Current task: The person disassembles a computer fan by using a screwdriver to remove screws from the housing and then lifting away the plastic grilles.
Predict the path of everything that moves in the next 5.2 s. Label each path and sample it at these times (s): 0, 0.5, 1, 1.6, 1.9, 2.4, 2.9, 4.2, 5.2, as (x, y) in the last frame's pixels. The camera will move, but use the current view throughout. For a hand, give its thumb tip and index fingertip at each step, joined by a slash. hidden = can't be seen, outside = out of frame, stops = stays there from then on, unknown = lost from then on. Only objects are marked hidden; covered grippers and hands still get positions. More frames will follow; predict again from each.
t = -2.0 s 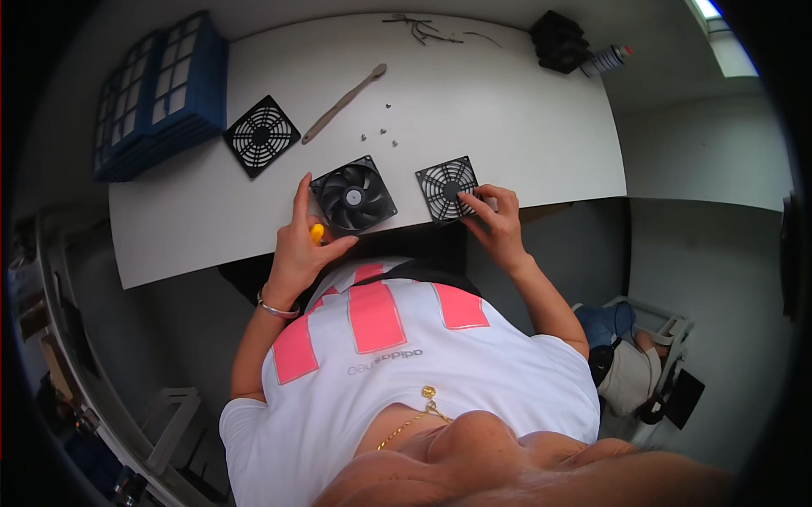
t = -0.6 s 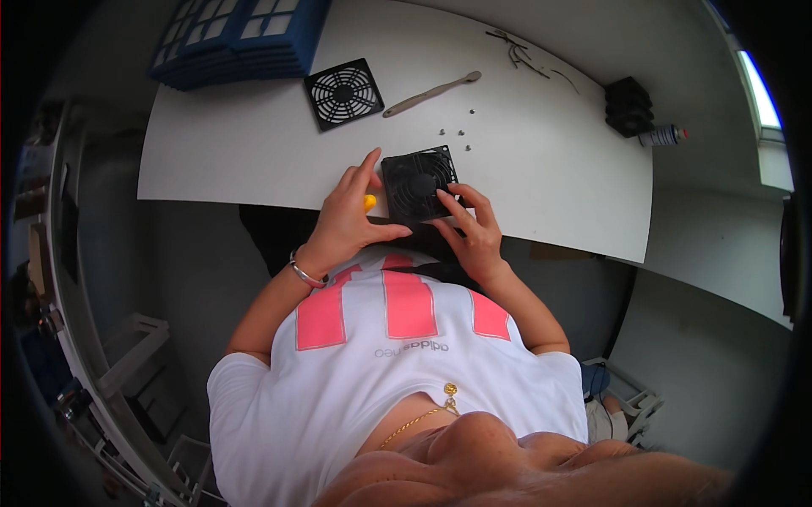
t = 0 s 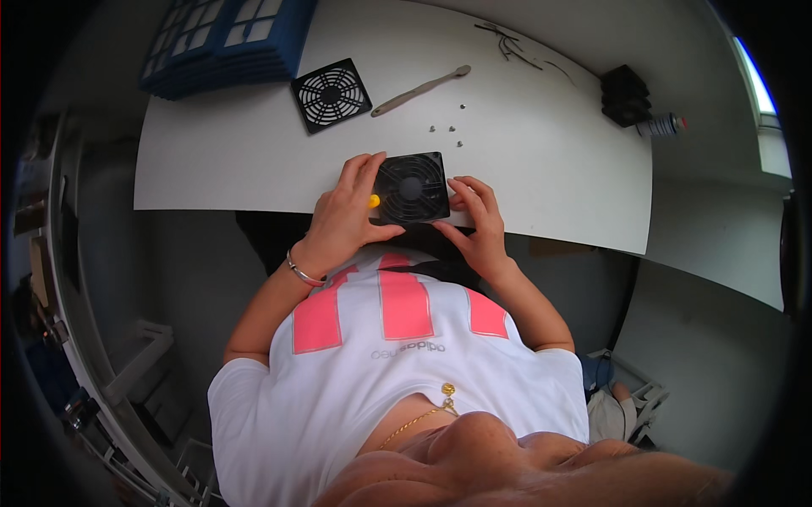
black computer fan: (410, 189) (411, 189) (409, 190) (408, 192) (406, 192) (408, 192) (492, 150) (465, 171) (408, 180)
black plastic fan grille: (410, 188) (411, 188) (409, 189) (408, 190) (406, 192) (408, 191) hidden (480, 174) (408, 179)
yellow-handled screwdriver: (373, 200) (376, 201) (374, 203) (370, 208) (363, 207) (368, 206) (306, 186) (309, 184) (364, 174)
left hand: (396, 231)/(383, 153) (392, 231)/(384, 155) (394, 233)/(380, 157) (391, 233)/(379, 157) (388, 233)/(373, 155) (388, 230)/(374, 156) (338, 168)/(332, 139) (338, 176)/(342, 164) (381, 220)/(387, 136)
right hand: (438, 222)/(451, 180) (437, 227)/(453, 163) (442, 226)/(436, 146) (441, 226)/(430, 153) (440, 229)/(428, 155) (434, 226)/(418, 155) (544, 170)/(475, 140) (499, 202)/(470, 165) (422, 220)/(434, 144)

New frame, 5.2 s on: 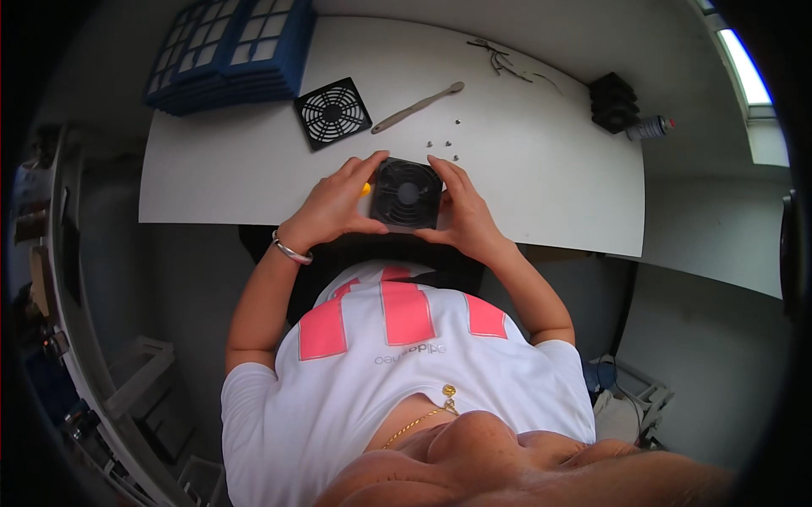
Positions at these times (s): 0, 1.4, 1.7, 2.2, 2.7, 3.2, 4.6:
yellow-handled screwdriver: (365, 189) (358, 185) (358, 185) (355, 184) (355, 185) (355, 184) (325, 179)
left hand: (383, 233)/(386, 152) (376, 226)/(385, 149) (376, 226)/(385, 149) (374, 226)/(383, 148) (372, 226)/(380, 151) (374, 225)/(383, 148) (361, 191)/(350, 157)
right hand: (422, 232)/(432, 158) (427, 235)/(445, 156) (429, 235)/(445, 156) (428, 234)/(442, 157) (442, 212)/(468, 149) (459, 163)/(455, 154) (503, 149)/(490, 138)

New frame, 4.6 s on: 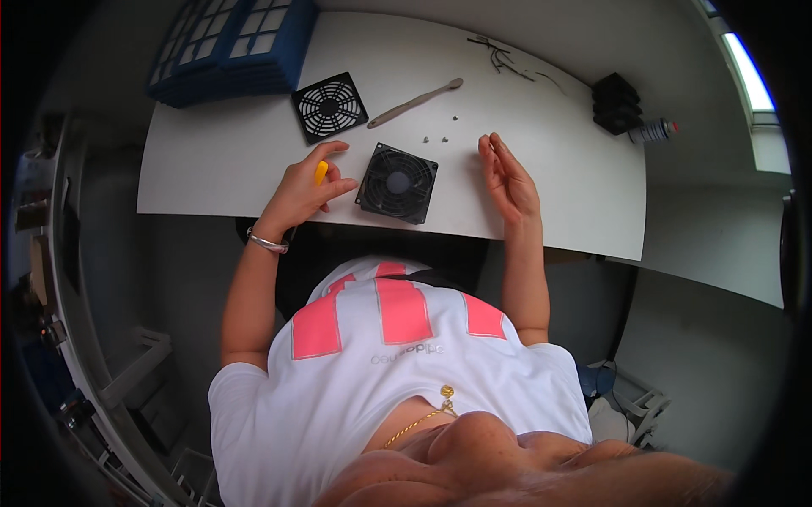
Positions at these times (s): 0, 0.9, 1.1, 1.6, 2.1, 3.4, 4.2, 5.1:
yellow-handled screwdriver: (321, 172) (283, 182) (299, 163) (355, 207) (346, 208) (321, 134) (356, 118) (389, 121)
small metal screw: hidden (421, 171) (430, 157) (406, 148) (407, 143) (388, 150) (381, 148) hidden
left hand: (356, 185)/(347, 151) (259, 137)/(272, 122) (338, 157)/(331, 127) (371, 220)/(358, 195) (373, 221)/(353, 203) (286, 104)/(313, 123) (379, 104)/(364, 111) (412, 120)/(394, 114)
right hand: (502, 147)/(489, 136) (429, 168)/(412, 160) (438, 157)/(424, 151) (411, 153)/(409, 142) (413, 147)/(413, 136) (394, 156)/(391, 147) (387, 155)/(385, 143) (390, 159)/(387, 141)

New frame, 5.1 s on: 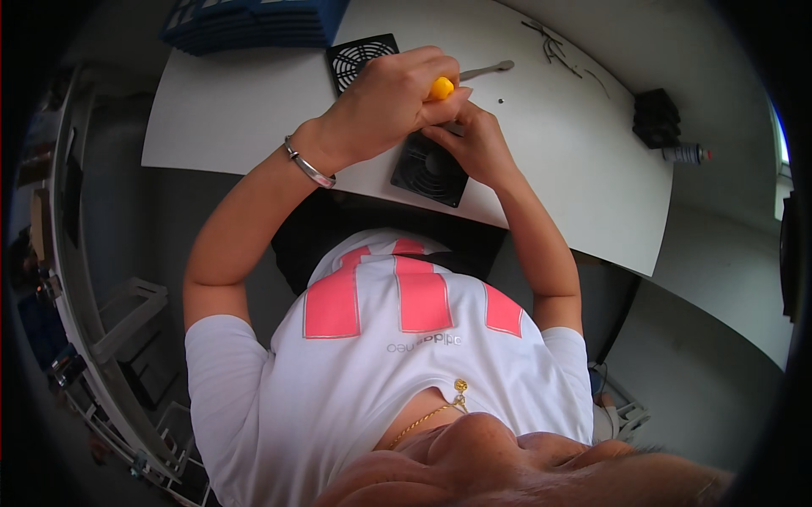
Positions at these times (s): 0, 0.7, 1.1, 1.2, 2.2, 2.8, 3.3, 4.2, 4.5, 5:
yellow-handled screwdriver: (439, 93) (423, 98) (413, 102) (416, 104) hidden hidden hidden hidden (414, 104) (413, 105)
left hand: (466, 97)/(445, 86) (439, 107)/(421, 91) (418, 107)/(420, 89) (418, 105)/(420, 87) (425, 117)/(424, 106) (423, 114)/(429, 98) (440, 112)/(449, 96) (425, 111)/(425, 91) (392, 88)/(390, 76) (398, 93)/(399, 79)
right hand: (426, 132)/(426, 113) (424, 133)/(418, 115) (417, 132)/(411, 116) (416, 131)/(410, 116) (394, 187)/(433, 119) stops

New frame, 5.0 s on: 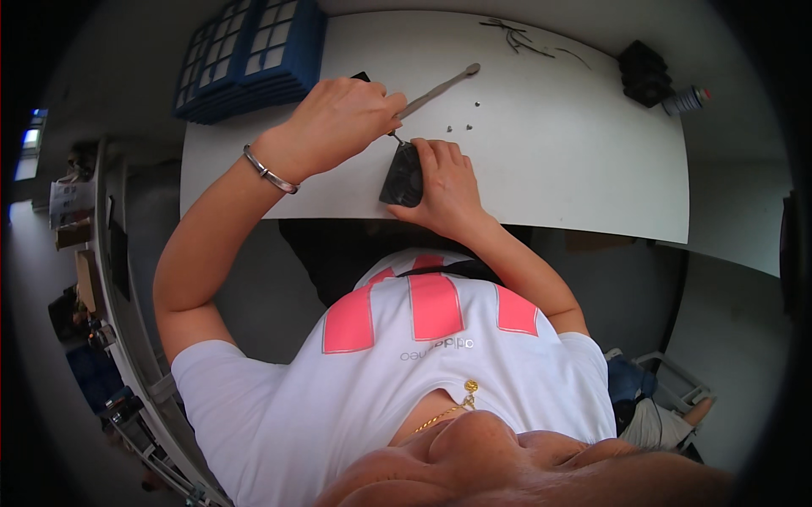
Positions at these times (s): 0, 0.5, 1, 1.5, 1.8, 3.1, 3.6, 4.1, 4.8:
yellow-handled screwdriver: (392, 132) (396, 136) (398, 139) hidden hidden (399, 178) (415, 181) (377, 176) (404, 176)
small metal screw: (469, 127) (469, 127) (469, 127) (469, 127) (469, 127) (490, 140) (477, 170) (462, 164) (458, 161)
left hand: (376, 125)/(373, 112) (392, 121)/(396, 113) (382, 129)/(395, 120) (389, 147)/(396, 143) (385, 130)/(386, 126) (390, 192)/(383, 184) (401, 190)/(399, 177) (365, 186)/(362, 181) (396, 184)/(392, 172)
right hand: (398, 205)/(418, 140) (398, 205)/(418, 141) (397, 206)/(418, 141) (398, 201)/(419, 138) (397, 201)/(419, 137) (490, 146)/(489, 141) (481, 170)/(477, 166) (465, 171)/(462, 157) (463, 169)/(460, 139)

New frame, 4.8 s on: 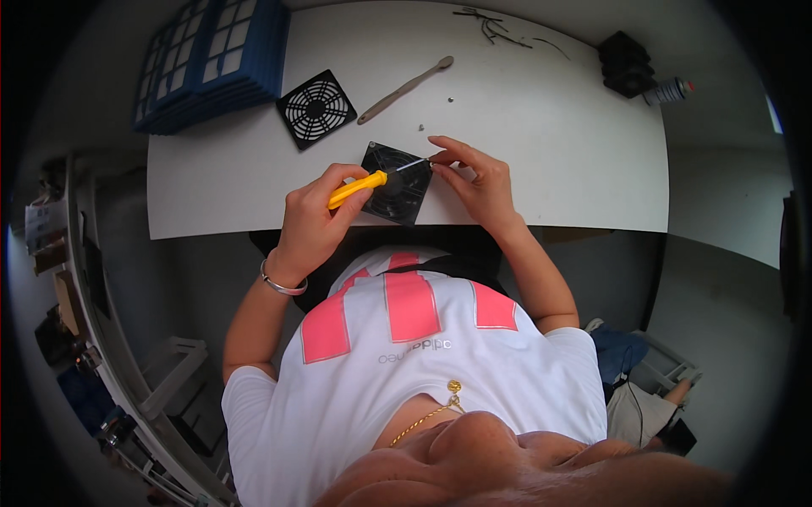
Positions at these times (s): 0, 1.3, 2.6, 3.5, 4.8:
black plastic fan grille: (393, 181) (396, 198) (395, 192) stops
yellow-handled screwdriver: (374, 181) hidden hidden hidden (444, 145)
left hand: (366, 190)/(361, 177) (436, 165)/(442, 154) (451, 154)/(449, 138) (449, 159)/(448, 146) (457, 169)/(460, 132)
right hand: (436, 168)/(432, 137) (430, 174)/(423, 165) (436, 166)/(429, 167) (431, 163)/(426, 166) (434, 169)/(436, 157)

